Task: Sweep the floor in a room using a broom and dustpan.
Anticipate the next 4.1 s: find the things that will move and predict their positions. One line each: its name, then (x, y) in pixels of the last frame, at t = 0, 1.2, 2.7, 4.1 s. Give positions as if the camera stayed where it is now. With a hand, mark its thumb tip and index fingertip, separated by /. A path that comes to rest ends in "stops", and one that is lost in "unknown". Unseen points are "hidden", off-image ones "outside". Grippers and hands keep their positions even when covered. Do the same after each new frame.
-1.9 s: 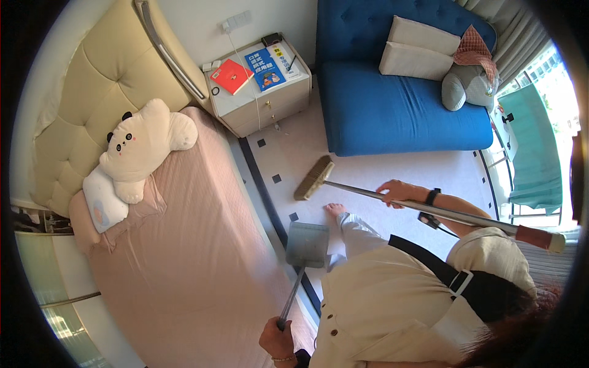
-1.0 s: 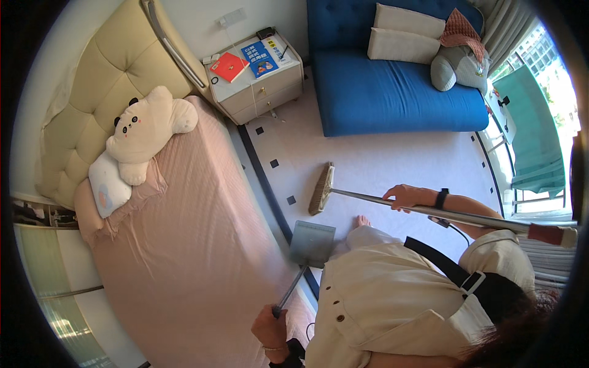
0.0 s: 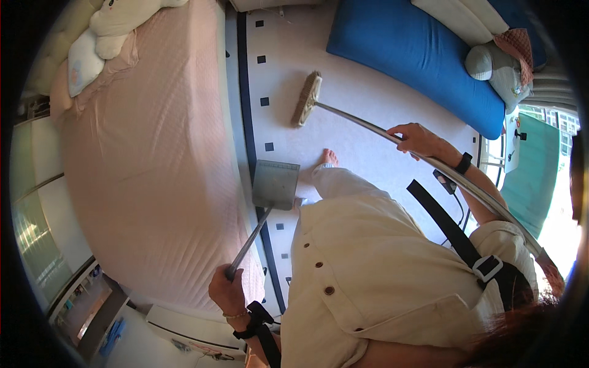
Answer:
broom with metal handle: (373, 127) (303, 140) (319, 147) (346, 196)
gray-green long-handled dustpan: (275, 186) (266, 184) (268, 171) (269, 213)
left hand: (244, 271)/(233, 267) (223, 263)/(218, 266) (226, 253)/(221, 256) (251, 269)/(244, 270)
right hand: (403, 149)/(393, 134) (320, 160)/(313, 146) (343, 164)/(333, 151) (375, 212)/(365, 197)

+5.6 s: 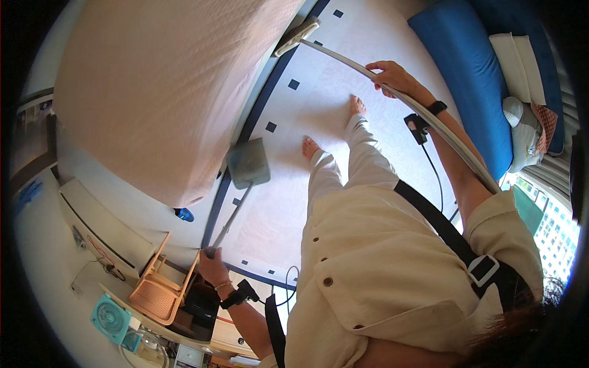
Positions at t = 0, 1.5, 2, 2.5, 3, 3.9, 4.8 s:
broom with metal handle: (357, 67) (273, 187) (321, 126) (250, 193) (265, 186) (373, 55) (416, 43)
gray-green long-handled dustpan: (248, 164) (279, 214) (275, 212) (284, 216) (294, 216) (295, 116) (352, 49)
left hand: (221, 248)/(213, 250) (285, 307)/(281, 310) (288, 299)/(284, 302) (329, 305)/(324, 308) (314, 304)/(307, 306) (243, 226)/(231, 221) (293, 107)/(284, 96)
right hand: (377, 82)/(369, 73) (297, 188)/(286, 181) (362, 133)/(350, 125) (267, 188)/(262, 186) (294, 181)/(281, 178) (398, 76)/(386, 65) (431, 58)/(423, 52)

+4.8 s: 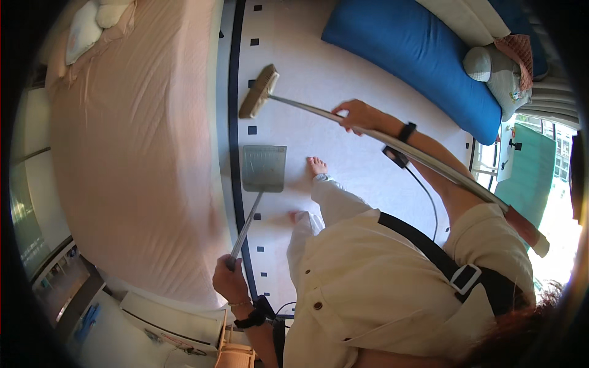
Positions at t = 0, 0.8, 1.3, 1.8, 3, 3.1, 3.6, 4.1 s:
broom with metal handle: (320, 112) (356, 100) (318, 146) (318, 138) (301, 83) (313, 57) (370, 110) (353, 84)
gray-green long-handled dustpan: (263, 169) (238, 98) (224, 93) (226, 92) (228, 81) (247, 76) (257, 62) (276, 39)
left hand: (241, 263)/(232, 260) (197, 138)/(188, 132) (191, 125)/(184, 119) (195, 127)/(187, 120) (188, 139)/(182, 131) (190, 138)/(185, 127) (166, 104)/(163, 96) (189, 39)/(191, 30)
right hand: (343, 122)/(335, 113) (380, 131)/(377, 118) (346, 183)/(344, 166) (335, 163)/(336, 149) (348, 103)/(340, 96) (340, 77)/(332, 70) (386, 137)/(381, 125) (353, 111)/(355, 102)

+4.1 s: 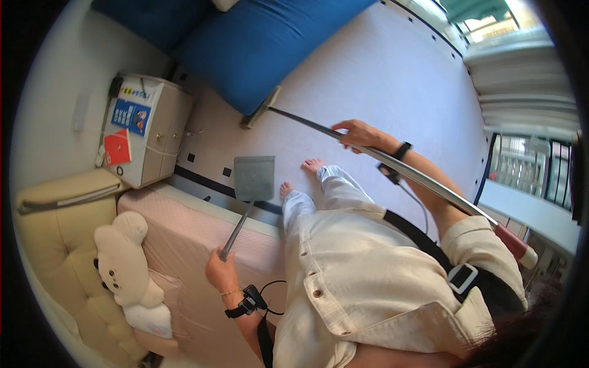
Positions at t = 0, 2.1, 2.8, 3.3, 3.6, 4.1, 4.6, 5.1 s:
broom with metal handle: (322, 129) (405, 226) (428, 194) (415, 215) (417, 216) (404, 210) (406, 228) (406, 232)
gray-green long-handled dustpan: (254, 178) (266, 157) (338, 124) (341, 124) (335, 122) stops
left hand: (233, 255)/(223, 251) (221, 210)/(212, 201) (333, 134)/(335, 123) (336, 119)/(338, 108) (331, 110)/(336, 100) (313, 116)/(330, 87) (301, 216)/(293, 204) (298, 237)/(291, 238)
right hand: (349, 144)/(339, 133) (413, 251)/(410, 237) (430, 215)/(429, 206) (416, 250)/(415, 238) (416, 238)/(416, 230) (410, 243)/(407, 232) (411, 250)/(408, 243) (407, 252)/(405, 244)

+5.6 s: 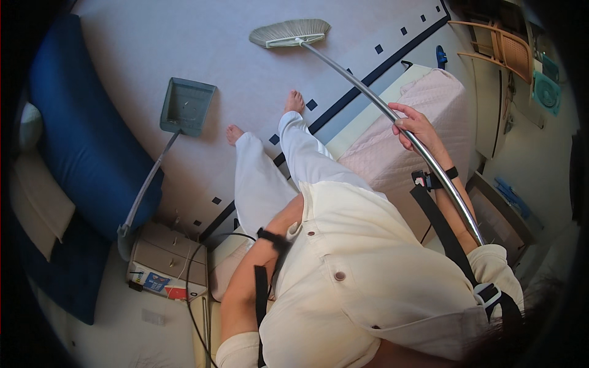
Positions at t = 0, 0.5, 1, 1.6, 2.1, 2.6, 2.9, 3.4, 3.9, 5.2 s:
broom with metal handle: (370, 94) (375, 95) (377, 96) (379, 89) (368, 110) (337, 106) (362, 51) (326, 80) (376, 36) (371, 110)
gray-green long-handled dustpan: (187, 108) (187, 108) (187, 108) (187, 108) (194, 102) (192, 102) (185, 105) (182, 104) (182, 107) (246, 46)
left hand: (317, 203)/(319, 197) (322, 214)/(326, 204) (314, 226)/(321, 213) (144, 187)/(124, 174) (141, 191)/(129, 191) (146, 190)/(131, 182) (138, 195)/(123, 191) (135, 190)/(126, 196) (140, 199)/(128, 203) (182, 89)/(164, 90)
right hand: (401, 121)/(392, 106) (404, 121)/(395, 106) (402, 121)/(393, 105) (410, 122)/(400, 105) (392, 135)/(383, 122) (396, 144)/(380, 123) (410, 78)/(396, 64) (397, 101)/(376, 82) (428, 69)/(417, 52) (406, 143)/(388, 126)

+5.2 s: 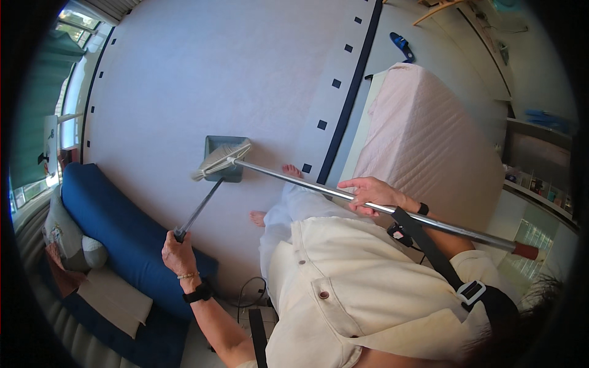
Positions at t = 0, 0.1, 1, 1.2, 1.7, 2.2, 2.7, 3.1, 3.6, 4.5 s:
broom with metal handle: (318, 187) (319, 183) (353, 99) (350, 96) (347, 95) (345, 93) (344, 94) (343, 92) (341, 92) (304, 153)
gray-green long-handled dustpan: (225, 161) (226, 161) (203, 129) (200, 128) (192, 135) (193, 136) (190, 143) (189, 148) (187, 150) (190, 143)
left hand: (189, 232)/(179, 237) (188, 233)/(179, 237) (167, 207)/(157, 209) (168, 209)/(158, 212) (177, 218)/(167, 220) (178, 218)/(169, 219) stops
right hand: (358, 202)/(343, 188) (360, 200)/(346, 186) (375, 113)/(372, 104) (373, 112)/(369, 102) (375, 111)/(371, 100) (373, 109)/(370, 98) (369, 107)/(366, 96) (371, 104)/(368, 94) (369, 103)/(367, 93) (343, 165)/(335, 147)

